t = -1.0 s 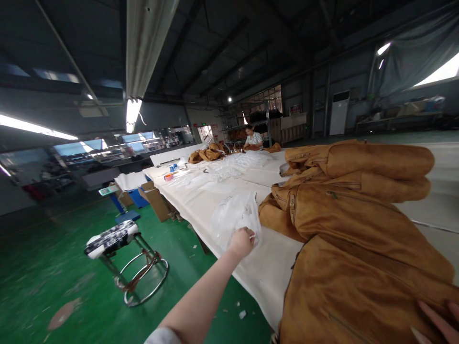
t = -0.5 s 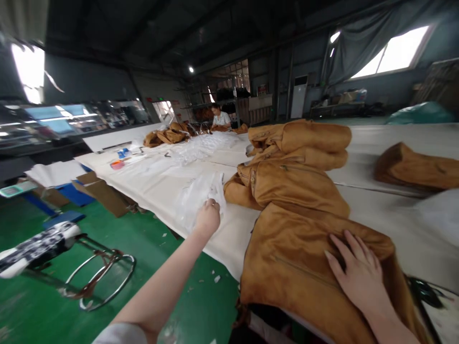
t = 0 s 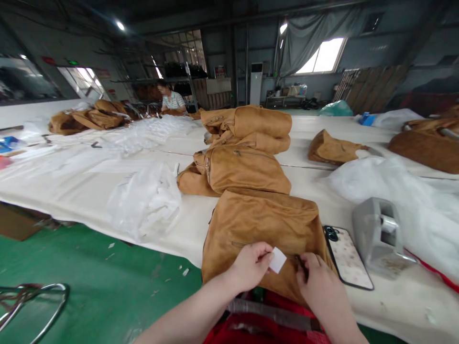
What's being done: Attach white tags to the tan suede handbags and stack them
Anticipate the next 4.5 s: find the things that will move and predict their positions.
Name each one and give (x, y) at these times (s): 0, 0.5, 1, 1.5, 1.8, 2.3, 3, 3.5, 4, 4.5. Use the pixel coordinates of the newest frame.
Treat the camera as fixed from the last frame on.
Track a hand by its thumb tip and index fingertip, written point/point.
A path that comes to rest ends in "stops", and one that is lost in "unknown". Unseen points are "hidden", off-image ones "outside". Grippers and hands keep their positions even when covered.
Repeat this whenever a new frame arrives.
tan suede handbag: (264, 239) (268, 238) (269, 241) stops
small white tag: (277, 260) (275, 258) (287, 265) (284, 263) (278, 265) (280, 263) (283, 258) (281, 257) (281, 259) (281, 263)
left hand: (273, 257)/(277, 261) (272, 256)/(276, 259) (283, 266)/(292, 270) (288, 260)/(288, 266) (281, 262)/(282, 267) (277, 265)/(283, 268) (280, 267)/(287, 261) (277, 260)/(283, 262) (276, 274)/(282, 261) (277, 260)/(282, 268)
right hand: (304, 266)/(301, 262) (299, 262)/(295, 264) (294, 273)/(291, 269) (298, 274)/(290, 271) (295, 267)/(289, 278) (285, 267)/(282, 273) (289, 260)/(291, 272) (287, 265)/(283, 278) (283, 261)/(284, 278) (284, 260)/(282, 280)

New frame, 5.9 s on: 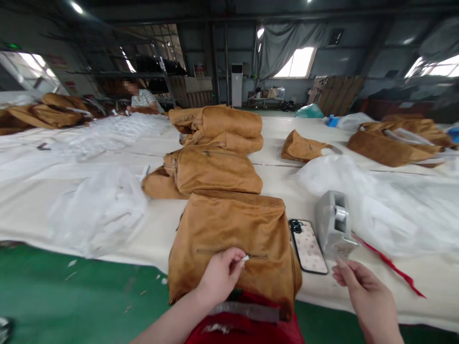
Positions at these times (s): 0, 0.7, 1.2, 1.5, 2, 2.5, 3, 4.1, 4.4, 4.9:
small white tag: (245, 259) (245, 263) (246, 265) (246, 265) (246, 266) (246, 277) (262, 266) (258, 265) hidden hidden
left hand: (240, 263)/(244, 261) (239, 268)/(246, 266) (242, 271)/(248, 269) (242, 275)/(247, 267) (243, 271)/(248, 269) (237, 276)/(245, 269) (263, 257)/(255, 251) (259, 260)/(253, 250) (260, 257)/(258, 254) (261, 260)/(258, 256)
right hand: (332, 257)/(333, 262) (248, 268)/(247, 276) (244, 265)/(246, 276) (250, 265)/(250, 273) (248, 268)/(251, 279) (248, 266)/(252, 280) (263, 271)/(262, 271) (265, 272)/(262, 273) (267, 268)/(264, 269) (268, 261)/(268, 262)

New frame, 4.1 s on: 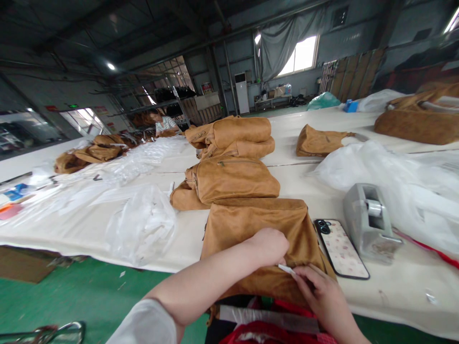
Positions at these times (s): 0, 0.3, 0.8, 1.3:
left hand: (286, 264)/(279, 254) (287, 260)/(285, 258) (288, 264)/(285, 260) (286, 263)/(289, 244)
right hand: (295, 276)/(292, 278) (296, 273)/(293, 273) (296, 265)/(297, 267) (298, 269)/(297, 272)

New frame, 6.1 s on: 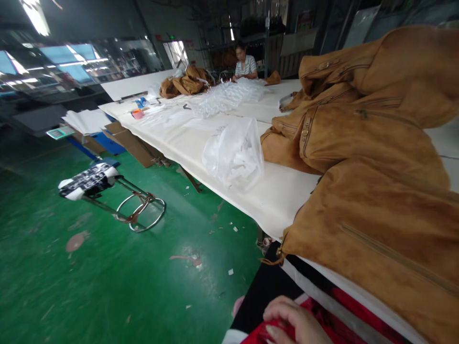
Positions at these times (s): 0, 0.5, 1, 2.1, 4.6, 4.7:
tan suede handbag: (384, 244) (361, 233) (365, 228) (366, 233) (362, 234) (359, 232)
small white tag: hidden hidden hidden (259, 339) (267, 299) (262, 302)

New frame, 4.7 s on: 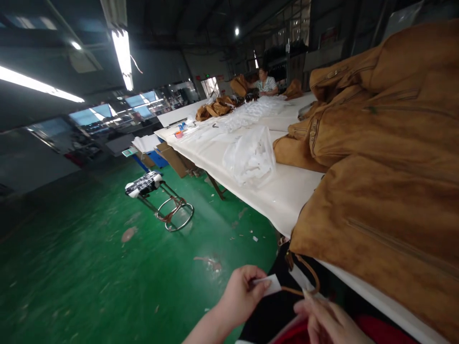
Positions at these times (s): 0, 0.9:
tan suede handbag: (387, 234) (369, 225)
small white tag: (268, 285) (272, 270)
left hand: (269, 283)/(268, 288) (273, 271)/(274, 274)

